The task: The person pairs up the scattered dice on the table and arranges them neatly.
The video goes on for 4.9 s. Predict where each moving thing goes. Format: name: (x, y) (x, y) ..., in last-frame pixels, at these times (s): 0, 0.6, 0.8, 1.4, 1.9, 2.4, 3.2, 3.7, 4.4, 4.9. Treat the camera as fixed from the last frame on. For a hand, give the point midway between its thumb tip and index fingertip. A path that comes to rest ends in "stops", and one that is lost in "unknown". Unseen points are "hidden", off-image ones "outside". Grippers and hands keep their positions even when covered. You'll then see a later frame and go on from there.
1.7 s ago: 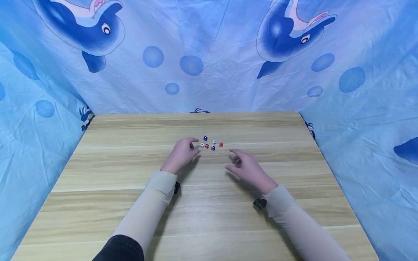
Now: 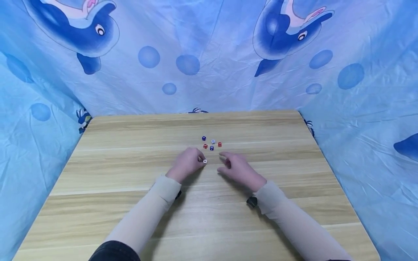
white die: (205, 161) (211, 174) stops
left hand: (202, 164) (207, 177) stops
right hand: (214, 163) (208, 175) (208, 175) (207, 177) (207, 177) (213, 159) (209, 141) stops

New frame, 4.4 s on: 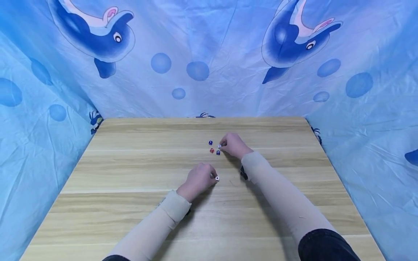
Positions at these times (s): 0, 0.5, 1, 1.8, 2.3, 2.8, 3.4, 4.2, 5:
white die: (219, 146) (221, 144) (223, 154) (221, 178) stops
red die: (212, 151) (212, 151) (212, 151) (212, 151) (212, 151) (212, 151) (212, 151) (213, 151) (214, 161)
left hand: (213, 182) (213, 183) (214, 182) (213, 182) (213, 182) (214, 183) (208, 154) (210, 154) (211, 163)
right hand: (216, 149) (217, 147) (220, 158) (217, 183) stops

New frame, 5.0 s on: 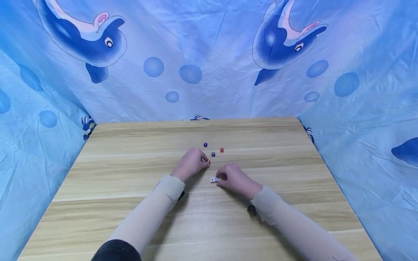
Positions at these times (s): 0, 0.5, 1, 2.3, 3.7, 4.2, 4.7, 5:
red die: (208, 162) (211, 171) stops
red die: (222, 150) (222, 150) (222, 150) (221, 150) (215, 170) stops
left hand: (206, 165) (208, 175) stops
right hand: (212, 183) (212, 184) (213, 183) (217, 153) (211, 173) stops

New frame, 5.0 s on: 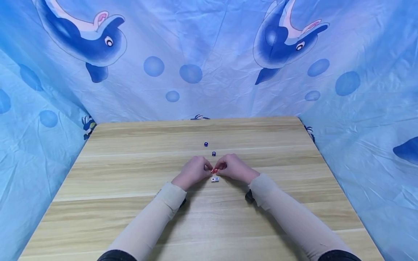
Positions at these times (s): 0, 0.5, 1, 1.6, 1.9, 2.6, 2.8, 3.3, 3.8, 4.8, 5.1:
blue die: (206, 144) (206, 144) (206, 144) (207, 144) (207, 145) (206, 148) (208, 151) (211, 163) stops
left hand: (209, 174) (205, 168) (200, 149) (203, 145) (203, 147) (202, 151) (204, 155) (208, 166) stops
right hand: (212, 174) (212, 174) (212, 174) (212, 174) (212, 174) (212, 173) (212, 173) (211, 174) (211, 174) (210, 156) (210, 156)

